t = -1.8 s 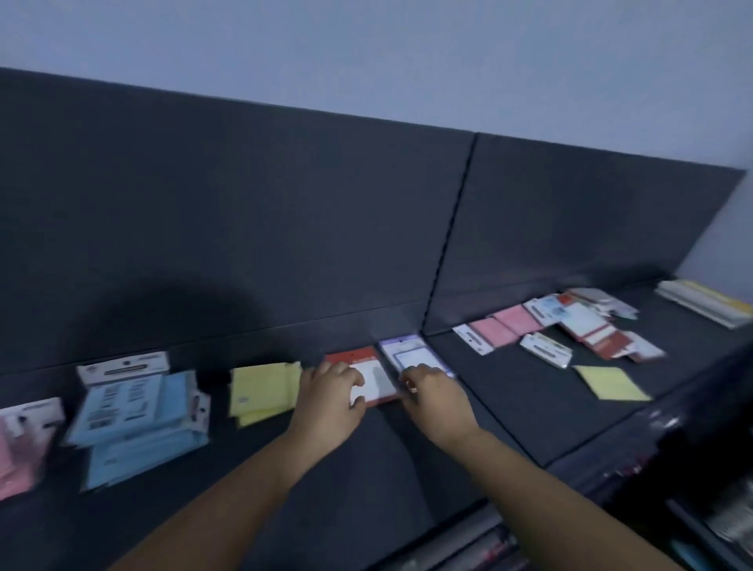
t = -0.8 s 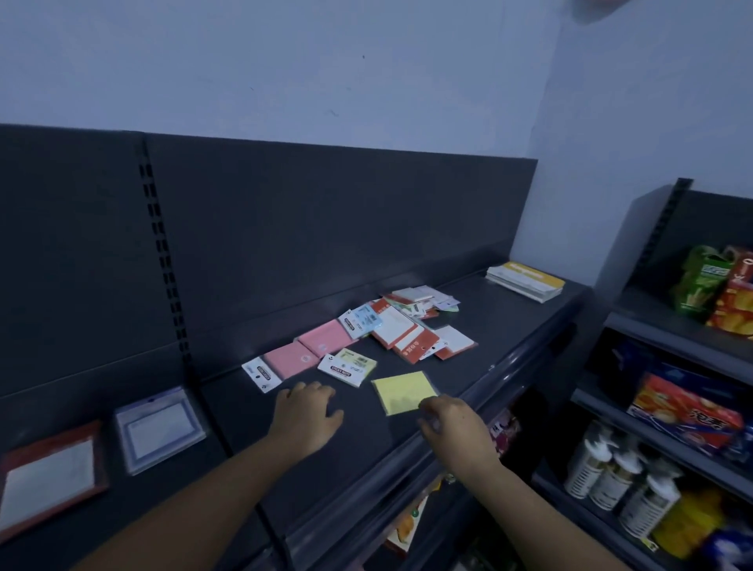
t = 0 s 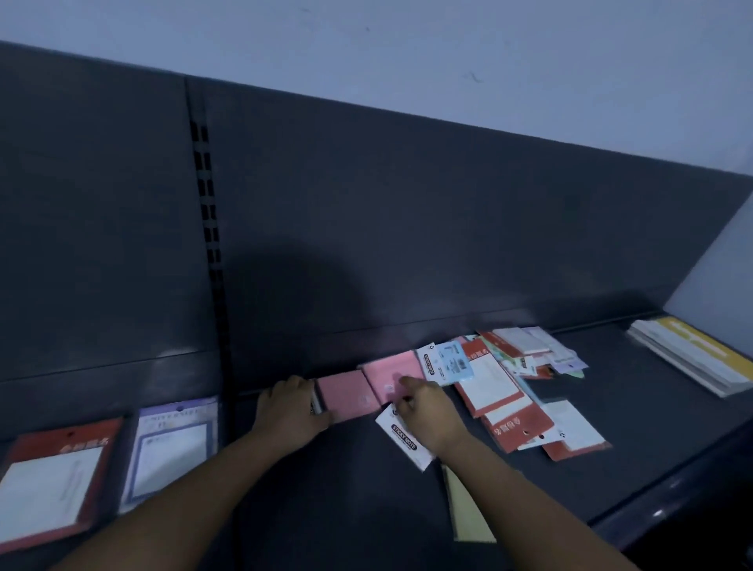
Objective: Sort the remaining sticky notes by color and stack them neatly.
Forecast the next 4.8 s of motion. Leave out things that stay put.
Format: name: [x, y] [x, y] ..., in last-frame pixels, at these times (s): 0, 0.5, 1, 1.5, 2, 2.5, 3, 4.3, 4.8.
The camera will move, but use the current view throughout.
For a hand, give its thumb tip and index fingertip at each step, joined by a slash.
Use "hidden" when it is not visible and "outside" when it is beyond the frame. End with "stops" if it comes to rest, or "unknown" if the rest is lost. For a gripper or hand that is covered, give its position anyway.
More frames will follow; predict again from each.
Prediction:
small pink sticky note pack: [338, 397] [345, 396] [333, 407] [320, 438] [323, 442] [73, 557] hidden outside outside
large pink sticky note pack: [393, 376] [393, 377] [382, 394] [397, 401] [404, 383] [217, 446] outside outside outside
left hand: [338, 408]/[322, 381] [352, 408]/[329, 367] [340, 430]/[326, 374] [347, 455]/[310, 403] [315, 407]/[309, 420] [31, 552]/[42, 554] unknown
right hand: [396, 390]/[397, 376] [386, 385]/[412, 354] [380, 402]/[407, 366] [410, 400]/[408, 382] [420, 376]/[423, 364] [240, 429]/[234, 420] outside outside outside

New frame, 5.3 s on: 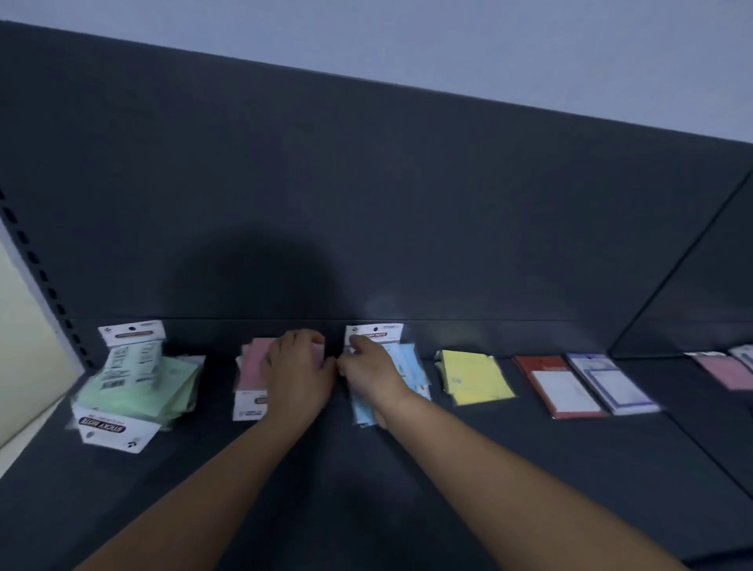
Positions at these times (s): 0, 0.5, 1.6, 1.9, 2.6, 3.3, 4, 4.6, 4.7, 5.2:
small pink sticky note pack: [259, 372] hidden hidden hidden hidden [277, 373] stops
small yellow sticky note pack: outside outside outside outside outside [526, 458] [479, 390] [466, 367] [463, 366] [477, 372]
large yellow sticky note pack: outside outside outside outside outside [572, 419] [506, 386] [485, 379] [489, 380] [472, 382]
left hand: [328, 350]/[317, 335] [656, 428]/[651, 416] outside outside outside [530, 461]/[540, 449] [485, 383]/[479, 379] [472, 370]/[445, 351] [472, 368]/[430, 338] [549, 369]/[551, 354]
right hand: [340, 362]/[332, 346] [747, 481]/[724, 459] outside outside outside [617, 403]/[603, 407] [546, 383]/[534, 369] [501, 369]/[501, 367] [509, 375]/[513, 373] [632, 394]/[625, 387]

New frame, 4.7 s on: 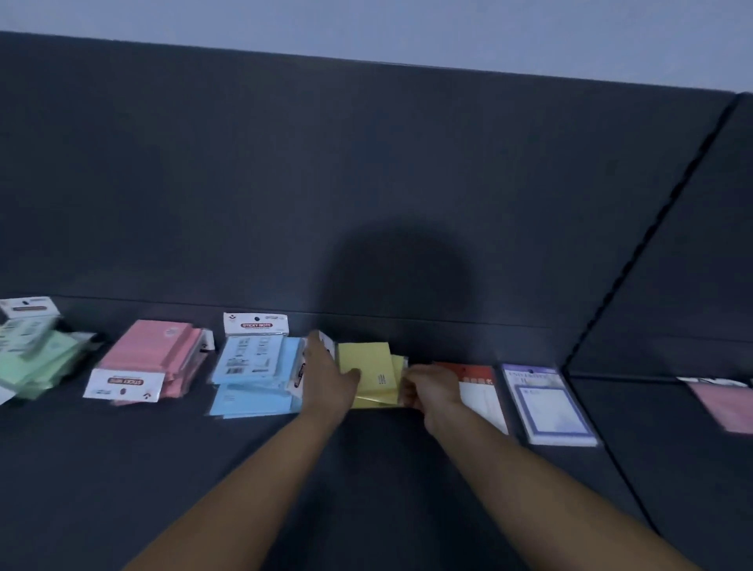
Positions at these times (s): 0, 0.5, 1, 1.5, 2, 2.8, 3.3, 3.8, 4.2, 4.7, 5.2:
red and white note pack: outside outside outside outside outside outside outside [720, 524] [564, 507] [469, 436] [466, 402]
red and white note pack: outside outside outside outside outside outside outside outside [661, 490] [514, 418] [499, 406]
left hand: [357, 369]/[320, 333] [436, 378]/[441, 361] outside outside outside outside outside [749, 544]/[720, 516] [567, 528]/[555, 522] [460, 459]/[437, 433] [454, 411]/[450, 383]
right hand: [406, 381]/[403, 379] [537, 419]/[529, 409] outside outside outside outside outside outside [679, 498]/[676, 498] [528, 417]/[517, 401] [503, 407]/[495, 399]

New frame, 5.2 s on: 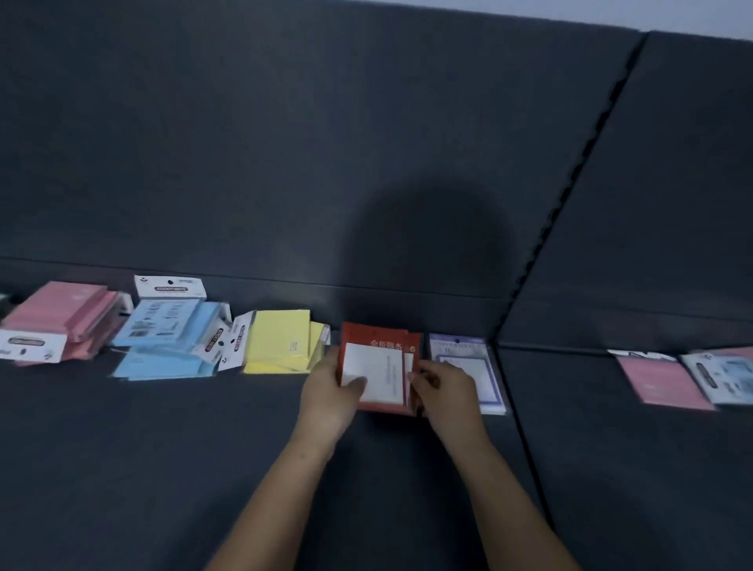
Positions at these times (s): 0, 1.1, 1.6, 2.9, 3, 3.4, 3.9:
red and white note pack: [375, 369] [442, 387] stops
left hand: [360, 377]/[361, 350] outside outside outside outside [725, 448]/[743, 466] outside
right hand: [414, 373]/[409, 366] outside outside outside outside outside [718, 551]/[712, 546]

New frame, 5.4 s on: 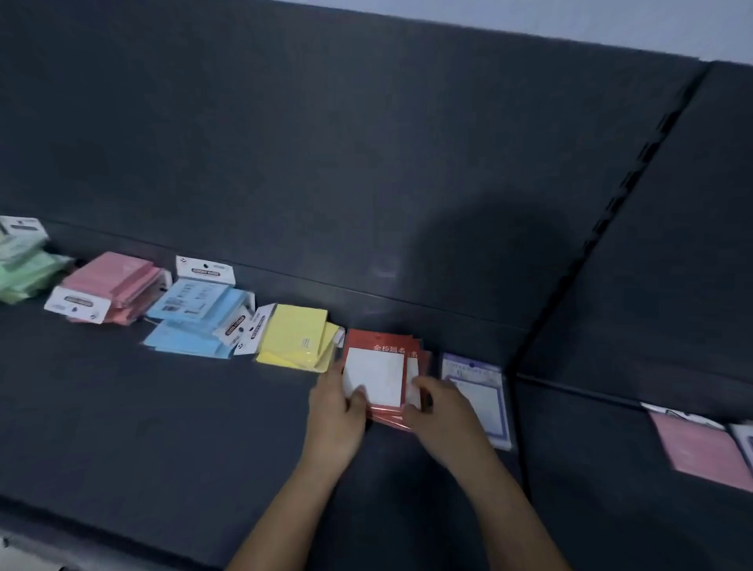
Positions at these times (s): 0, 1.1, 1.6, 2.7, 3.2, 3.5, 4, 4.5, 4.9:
purple and white note pack: outside outside outside outside outside outside outside outside [442, 519]
purple and white note pack: outside outside outside outside outside outside outside [688, 545] [603, 503]
left hand: [359, 385]/[361, 356] outside/[689, 531] outside outside outside outside outside outside [448, 540]/[449, 525]
right hand: [405, 400]/[407, 375] outside outside outside outside outside outside [667, 558]/[656, 508] [600, 496]/[590, 476]

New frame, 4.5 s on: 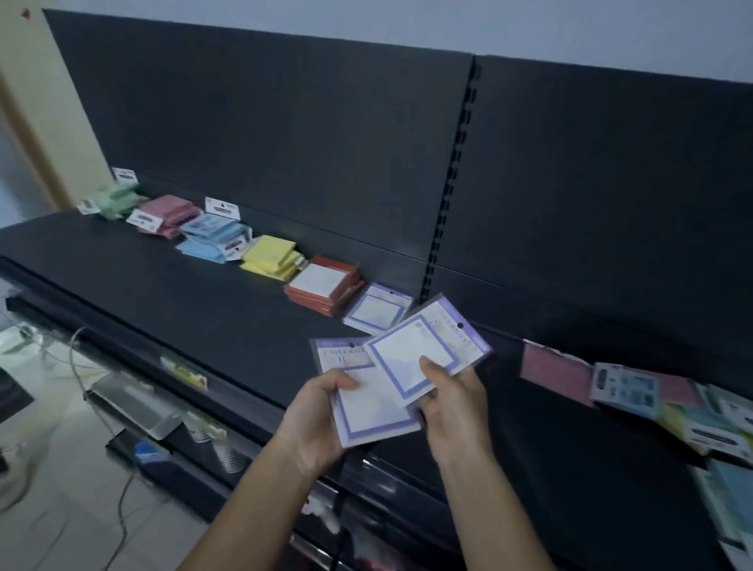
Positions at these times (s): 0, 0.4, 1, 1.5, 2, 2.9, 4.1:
purple and white note pack: [364, 392] [317, 356] [381, 308] [374, 301] hidden hidden hidden
purple and white note pack: [425, 348] [406, 342] [439, 305] [397, 313] [376, 299] [424, 306] [424, 306]
left hand: [368, 391]/[391, 368] [307, 354]/[311, 347] [369, 305]/[361, 270] [353, 312]/[371, 301] [376, 313]/[373, 288] [663, 451]/[644, 423] [639, 415]/[635, 424]
right hand: [418, 361]/[426, 338] [412, 346]/[410, 334] [447, 309]/[449, 296] [407, 319]/[404, 309] [401, 308]/[417, 310] outside outside

